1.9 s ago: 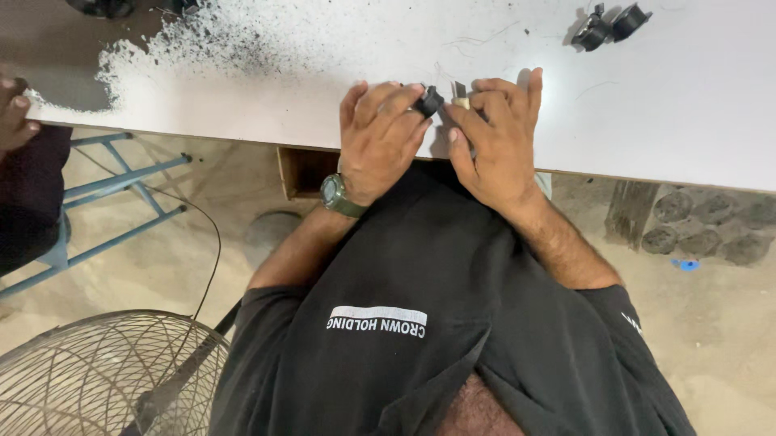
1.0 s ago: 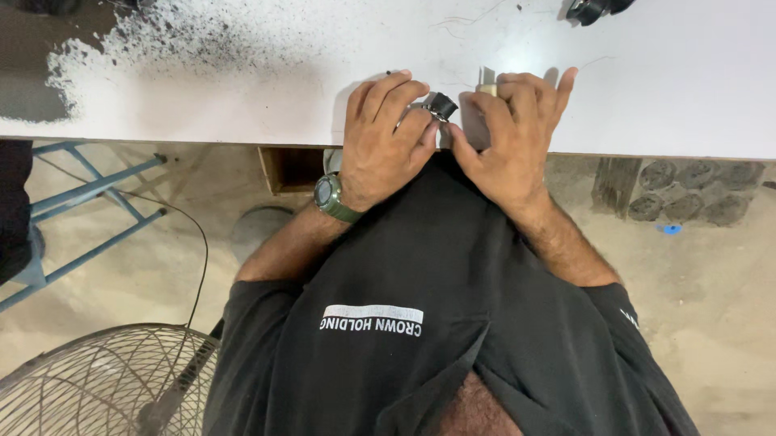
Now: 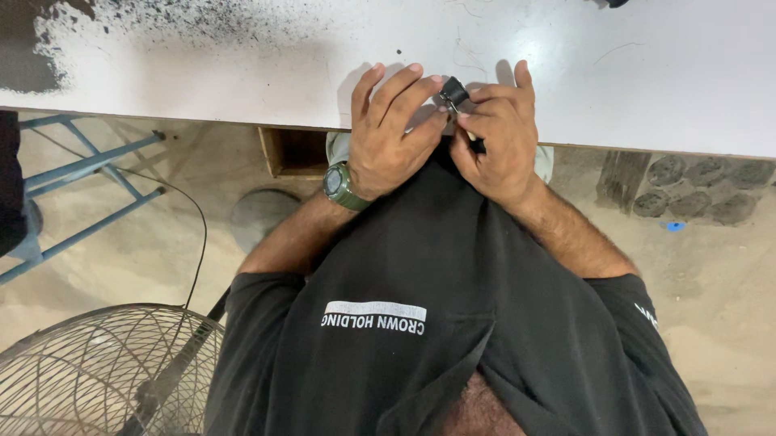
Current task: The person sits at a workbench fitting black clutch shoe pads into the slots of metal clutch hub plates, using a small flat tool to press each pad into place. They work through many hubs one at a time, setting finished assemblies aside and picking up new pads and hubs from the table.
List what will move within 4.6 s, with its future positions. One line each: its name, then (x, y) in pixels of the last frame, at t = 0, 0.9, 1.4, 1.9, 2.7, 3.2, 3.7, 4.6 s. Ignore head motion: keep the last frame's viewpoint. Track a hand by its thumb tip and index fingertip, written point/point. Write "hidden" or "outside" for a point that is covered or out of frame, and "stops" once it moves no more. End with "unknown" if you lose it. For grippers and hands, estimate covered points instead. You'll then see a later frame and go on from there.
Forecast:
small flat blade tool with cream handle: (467, 130) (456, 116) (483, 65) (473, 80) (469, 83) (479, 72) (480, 108) (473, 100)
small black clutch pad: (453, 92) (450, 91) (456, 91) (459, 103) (462, 102) (458, 100) (465, 91) (470, 86)
left hand: (438, 116)/(440, 113) (439, 112)/(436, 107) (431, 97)/(446, 75) (426, 108)/(430, 95) (427, 106)/(424, 106) (434, 97)/(433, 92) (446, 95)/(445, 91) (454, 89)/(453, 83)
right hand: (460, 123)/(463, 121) (465, 118)/(460, 126) (462, 113)/(472, 77) (449, 120)/(462, 97) (440, 118)/(461, 98) (453, 113)/(466, 86) (478, 113)/(490, 107) (470, 106)/(471, 104)

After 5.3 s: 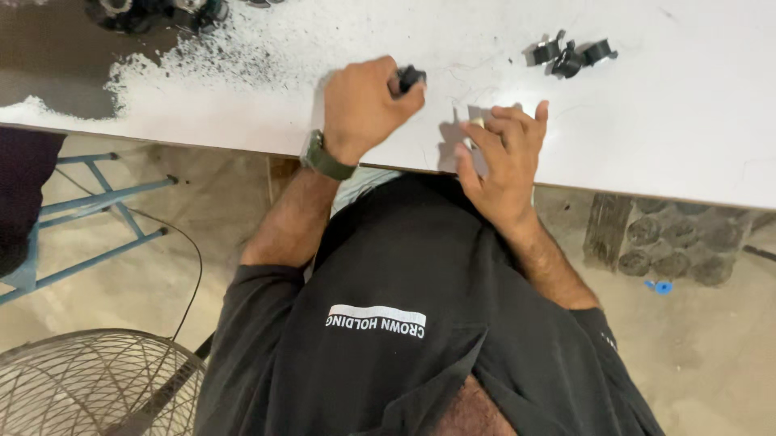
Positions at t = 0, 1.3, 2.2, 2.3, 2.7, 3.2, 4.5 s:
small flat blade tool with cream handle: (472, 125) (487, 119) (486, 119) (487, 121) (478, 159) (468, 163) (459, 156)
small black clutch pad: (410, 79) (462, 135) stops
left hand: (421, 85)/(392, 91) (447, 142)/(468, 119) (454, 157)/(434, 144) (452, 151)/(440, 143) (445, 158)/(440, 141) (443, 152)/(446, 141) (443, 149)/(443, 141)
right hand: (462, 149)/(465, 128) (466, 154)/(477, 133) (458, 149)/(476, 124) (460, 152)/(477, 128) (476, 166)/(481, 155) (461, 161)/(468, 157) (461, 157)/(459, 162)

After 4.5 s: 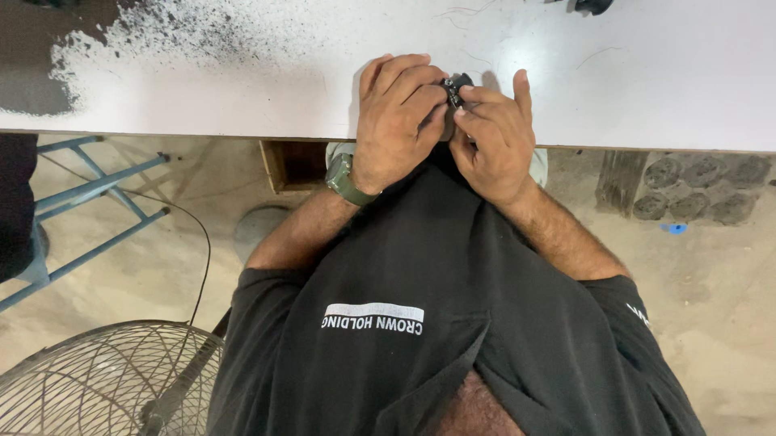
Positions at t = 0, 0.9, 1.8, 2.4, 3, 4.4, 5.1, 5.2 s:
small flat blade tool with cream handle: (460, 113) (486, 68) (467, 74) (464, 75) (455, 76) (481, 107) outside outside
small black clutch pad: (457, 88) (460, 89) (443, 99) (438, 98) (435, 100) (481, 80) outside outside
left hand: (441, 107)/(440, 98) (433, 99)/(433, 92) (437, 88)/(434, 84) (413, 107)/(413, 103) (420, 92)/(421, 82) (455, 107)/(451, 97) (276, 72)/(265, 63) (237, 67)/(217, 58)
right hand: (462, 114)/(460, 121) (465, 111)/(477, 82) (447, 118)/(458, 94) (443, 115)/(458, 95) (440, 121)/(447, 94) (480, 109)/(480, 102) outside outside

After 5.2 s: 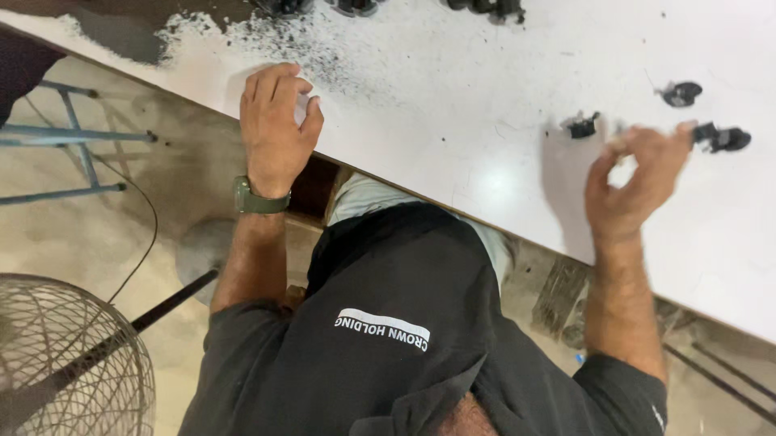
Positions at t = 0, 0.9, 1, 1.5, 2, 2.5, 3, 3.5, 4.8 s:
small flat blade tool with cream handle: (618, 145) (485, 171) (519, 179) (509, 190) (533, 178) (521, 181) (527, 169) (523, 194) (493, 204)
round black and metal clutch hub: (355, 4) (443, 135) (442, 148) (446, 150) (446, 153) (441, 152) (447, 150) (479, 182) (479, 185)
left hand: (317, 102)/(309, 90) (445, 174)/(445, 105) (443, 185)/(444, 123) (443, 188)/(448, 131) (446, 184)/(448, 127) (437, 196)/(442, 135) (452, 188)/(455, 123) (475, 217)/(482, 147) (472, 188)/(476, 178)
right hand: (618, 145)/(620, 139) (484, 178)/(492, 163) (515, 188)/(525, 174) (511, 194)/(516, 187) (528, 198)/(526, 185) (515, 200)/(515, 184) (523, 185)/(521, 170) (515, 198)/(538, 191) (487, 200)/(498, 195)

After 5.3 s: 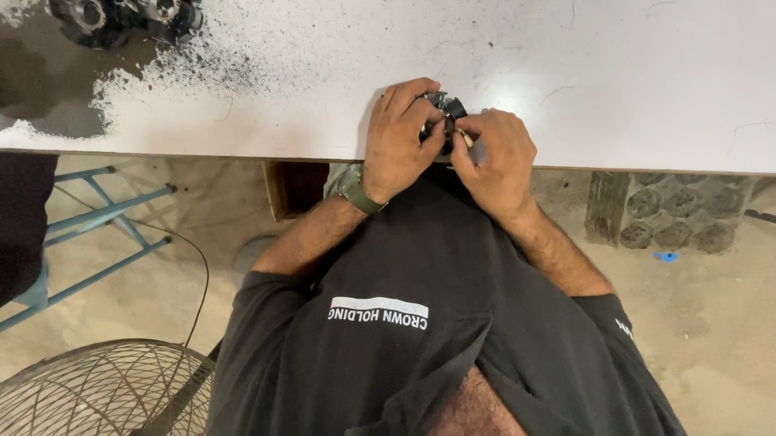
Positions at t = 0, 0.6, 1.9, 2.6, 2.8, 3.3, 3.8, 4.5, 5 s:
small flat blade tool with cream handle: (463, 136) (467, 140) (467, 139) (466, 139) (465, 137) (466, 141) (465, 132) (470, 124) (471, 118)
left hand: (439, 125)/(433, 120) (438, 125)/(434, 116) (440, 125)/(433, 120) (437, 127)/(437, 123) (443, 135)/(440, 125) (435, 123)/(429, 120) (440, 125)/(433, 121) (435, 116)/(425, 100) (429, 106)/(430, 92)
right hand: (459, 135)/(464, 125) (458, 135)/(465, 127) (459, 137)/(466, 129) (460, 135)/(464, 125) (458, 135)/(463, 125) (461, 142)/(472, 132) (459, 131)/(462, 122) (462, 120)/(469, 112) (461, 114)/(467, 107)

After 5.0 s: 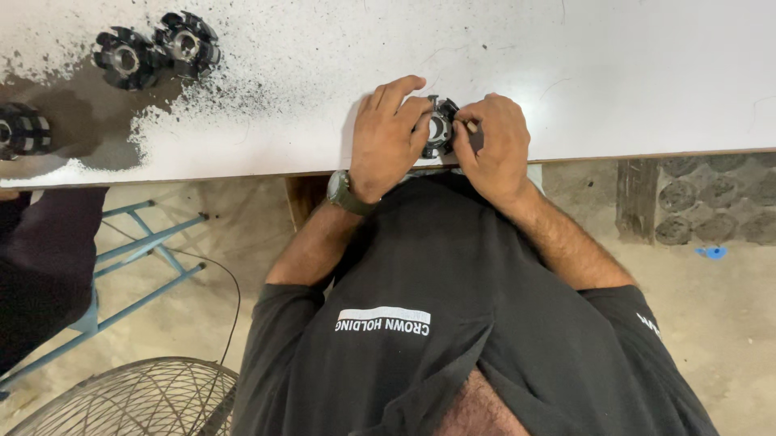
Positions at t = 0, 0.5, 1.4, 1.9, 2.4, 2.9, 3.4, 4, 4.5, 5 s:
small flat blade tool with cream handle: (469, 125) (467, 127) (459, 142) (484, 122) (578, 46) (559, 74) (487, 115) (466, 132) stops
round black and metal clutch hub: (433, 127) (439, 129) (438, 134) (454, 118) (555, 49) (559, 46) (590, 41) stops
round black and metal clutch hub: (187, 44) (187, 44) (187, 44) (235, 54) (273, 63) (304, 70) (420, 109) stops
left hand: (427, 117)/(427, 104) (430, 122)/(433, 110) (420, 130)/(420, 125) (430, 130)/(429, 119) unknown
right hand: (460, 122)/(464, 114) (458, 127)/(462, 118) (450, 138)/(454, 131) (480, 119)/(478, 111) (572, 48)/(583, 39) (554, 80)/(562, 66) (489, 123)/(499, 111) (459, 130)/(463, 121) stops

